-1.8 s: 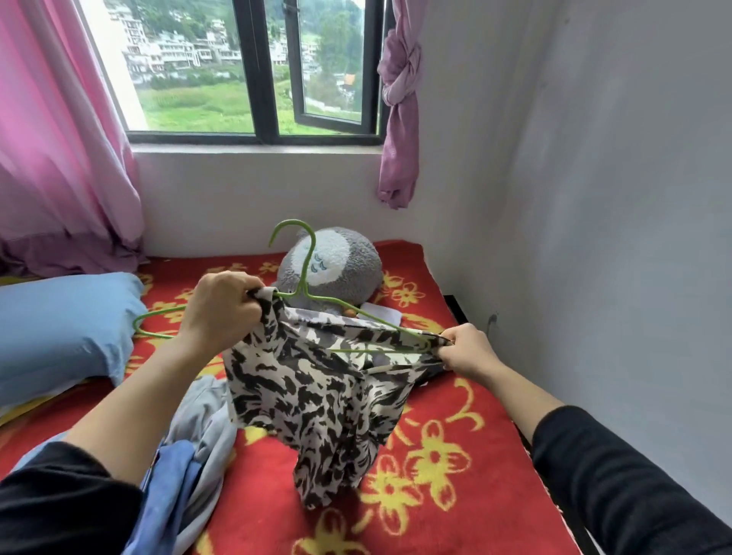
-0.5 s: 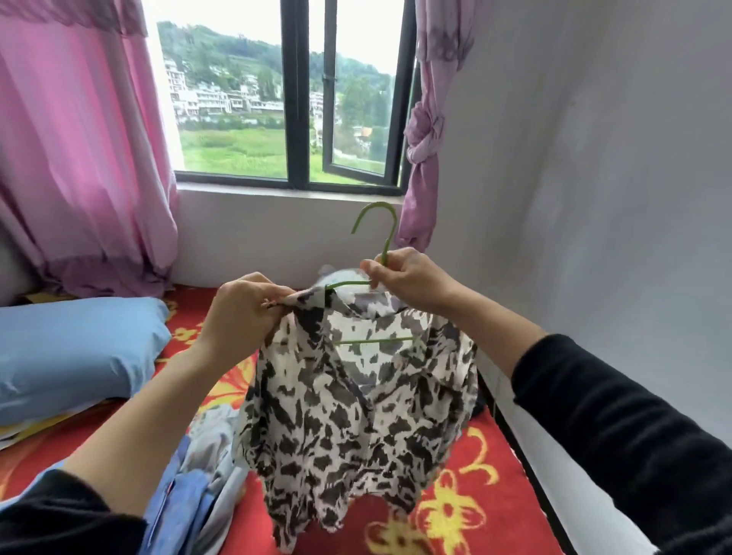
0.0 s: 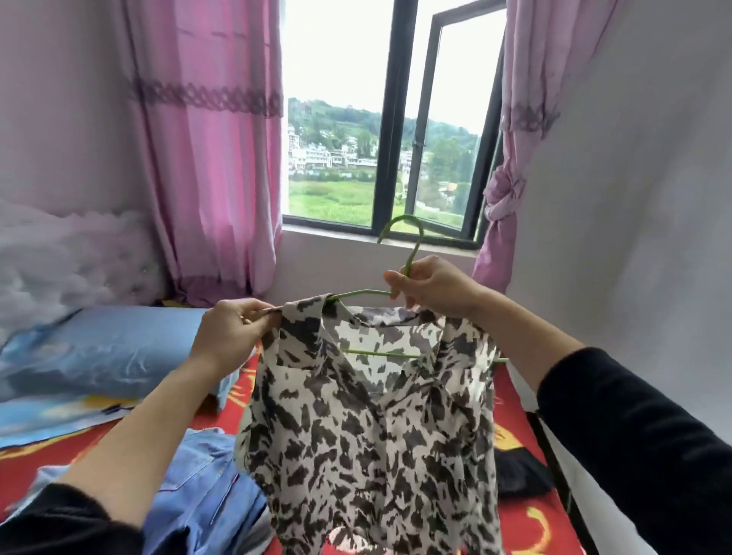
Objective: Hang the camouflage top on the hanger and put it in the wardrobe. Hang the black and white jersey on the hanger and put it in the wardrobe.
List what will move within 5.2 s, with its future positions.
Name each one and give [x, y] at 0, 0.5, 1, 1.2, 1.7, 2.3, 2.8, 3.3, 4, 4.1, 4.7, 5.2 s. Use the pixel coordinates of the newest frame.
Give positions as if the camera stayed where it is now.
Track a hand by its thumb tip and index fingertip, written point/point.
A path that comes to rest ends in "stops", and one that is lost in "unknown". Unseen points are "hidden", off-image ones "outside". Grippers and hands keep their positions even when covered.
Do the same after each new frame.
camouflage top: [377, 441] outside hidden hidden hidden hidden hidden hidden hidden hidden hidden hidden
green hanger: [403, 292] [177, 331] hidden hidden hidden hidden hidden hidden hidden hidden hidden hidden
left hand: [282, 315]/[283, 314] outside unknown
right hand: [383, 272]/[388, 298] [145, 340]/[166, 349] unknown

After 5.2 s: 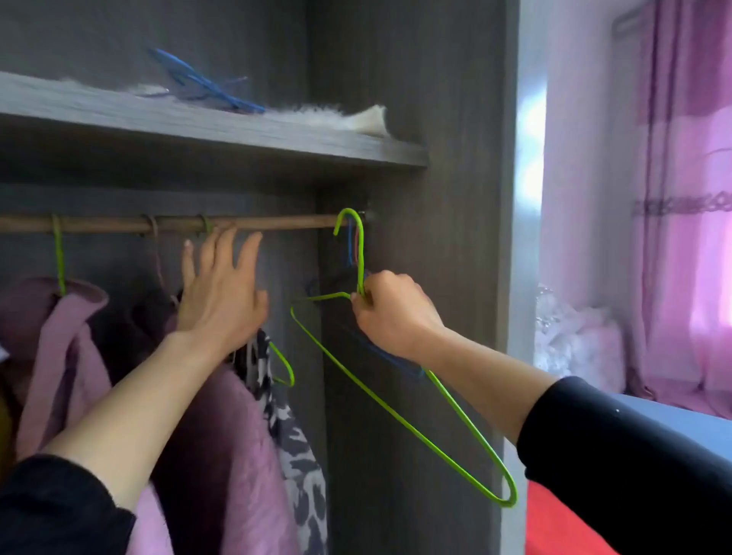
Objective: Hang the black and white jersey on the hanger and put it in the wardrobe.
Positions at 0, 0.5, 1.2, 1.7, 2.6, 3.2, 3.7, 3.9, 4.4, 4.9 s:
green hanger: [360, 295] outside outside hidden hidden outside hidden hidden hidden hidden
left hand: [254, 296]/[249, 236] [686, 515]/[660, 445] outside outside outside outside outside outside outside outside
right hand: [354, 291]/[368, 304] outside outside unknown

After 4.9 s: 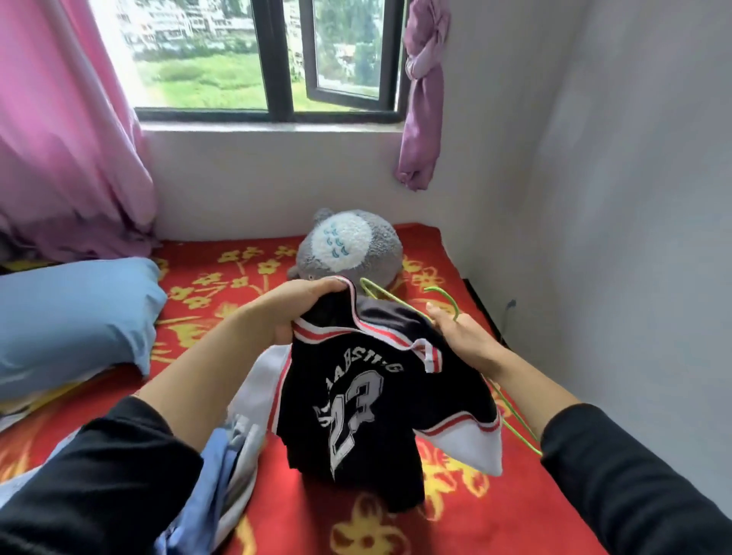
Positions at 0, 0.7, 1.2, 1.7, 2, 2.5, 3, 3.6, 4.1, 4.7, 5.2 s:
green hanger: [440, 320] [422, 314] [404, 327] [356, 280] [337, 274] outside hidden hidden hidden hidden hidden
black and white jersey: [360, 400] [334, 429] [321, 421] [316, 427] [299, 480] outside hidden hidden hidden hidden hidden
left hand: [347, 288]/[345, 305] [324, 308]/[324, 329] [225, 333]/[227, 329] [218, 314]/[229, 314] [147, 317]/[168, 317] outside unknown
right hand: [426, 306]/[422, 338] [413, 298]/[413, 310] [387, 322]/[398, 344] [345, 273]/[364, 295] [314, 260]/[332, 291] outside unknown

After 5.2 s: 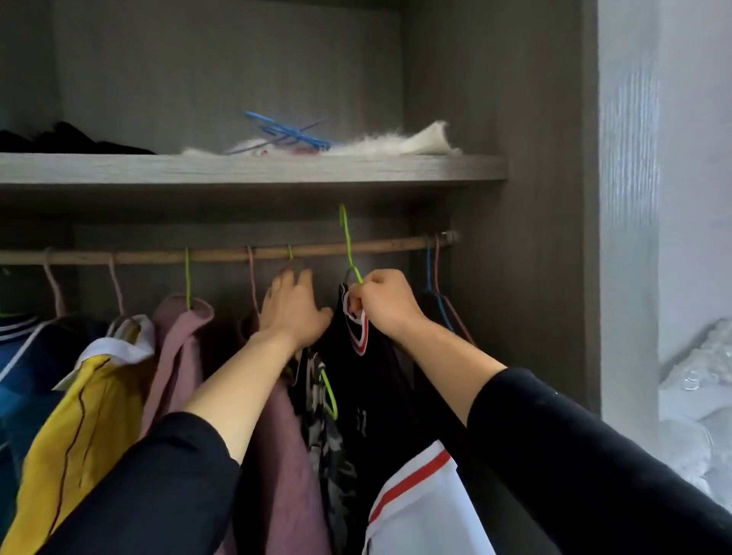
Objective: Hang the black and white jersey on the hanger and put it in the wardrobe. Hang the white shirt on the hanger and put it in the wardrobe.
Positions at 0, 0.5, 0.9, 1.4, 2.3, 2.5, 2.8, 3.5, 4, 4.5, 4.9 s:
green hanger: [355, 275] [333, 301] [335, 300] [335, 300] [335, 300] [335, 300] [335, 300] hidden hidden hidden hidden
black and white jersey: [400, 441] [342, 398] [330, 401] [330, 401] [330, 401] [330, 401] [330, 401] hidden hidden hidden hidden
blue hanger: [430, 289] [430, 289] [431, 286] [430, 289] [395, 317] [430, 335] [657, 476] hidden hidden hidden hidden
left hand: [328, 306]/[305, 266] [315, 292]/[308, 239] [311, 289]/[308, 242] [316, 290]/[309, 241] [315, 288]/[309, 257] [338, 317]/[345, 292] [469, 444]/[476, 408] unknown
right hand: [358, 292]/[355, 305] [341, 328]/[342, 340] [401, 278]/[409, 272] [420, 296]/[424, 291] [377, 313]/[391, 322] [409, 337]/[429, 353] [672, 510]/outside unknown

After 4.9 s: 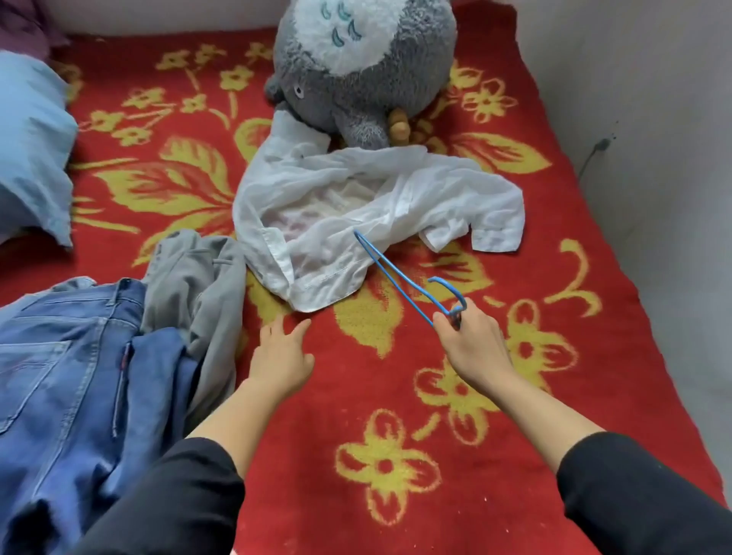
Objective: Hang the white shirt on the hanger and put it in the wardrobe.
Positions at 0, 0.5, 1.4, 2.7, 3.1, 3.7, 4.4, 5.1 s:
blue hanger: [448, 318] [440, 310] [240, 361] hidden hidden hidden hidden hidden
white shirt: [355, 212] [356, 213] [341, 307] [257, 30] [284, 335] [203, 469] [167, 551] [229, 510]
left hand: [305, 353]/[305, 316] [289, 312]/[297, 312] [119, 519]/outside unknown
right hand: [439, 310]/[452, 329] [427, 301]/[439, 322] [214, 415]/[188, 371] unknown

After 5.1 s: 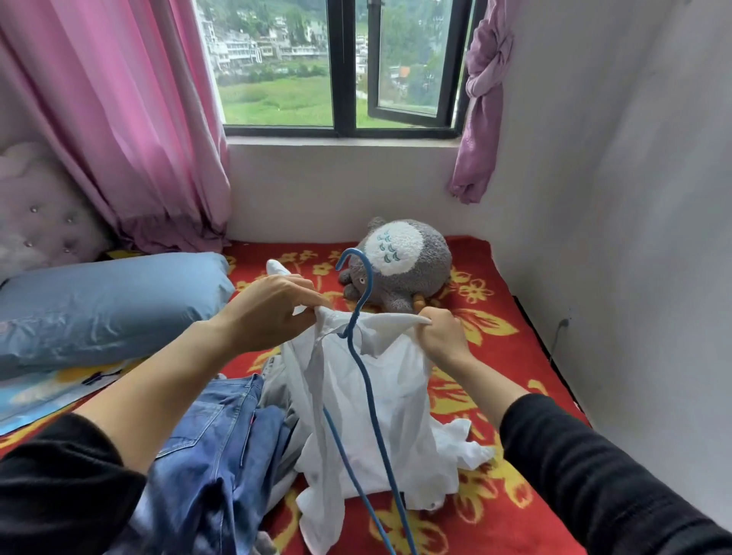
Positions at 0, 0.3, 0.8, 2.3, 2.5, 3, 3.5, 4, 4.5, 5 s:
blue hanger: [349, 334] [341, 305] [359, 300] [29, 99] hidden hidden hidden hidden hidden hidden
white shirt: [366, 412] [368, 406] [355, 398] [216, 456] outside hidden hidden hidden hidden hidden
left hand: [318, 309]/[330, 313] [306, 291]/[299, 308] [306, 301]/[316, 292] outside unknown
right hand: [418, 322]/[421, 335] [413, 345]/[414, 338] [454, 331]/[470, 331] [14, 95]/outside unknown

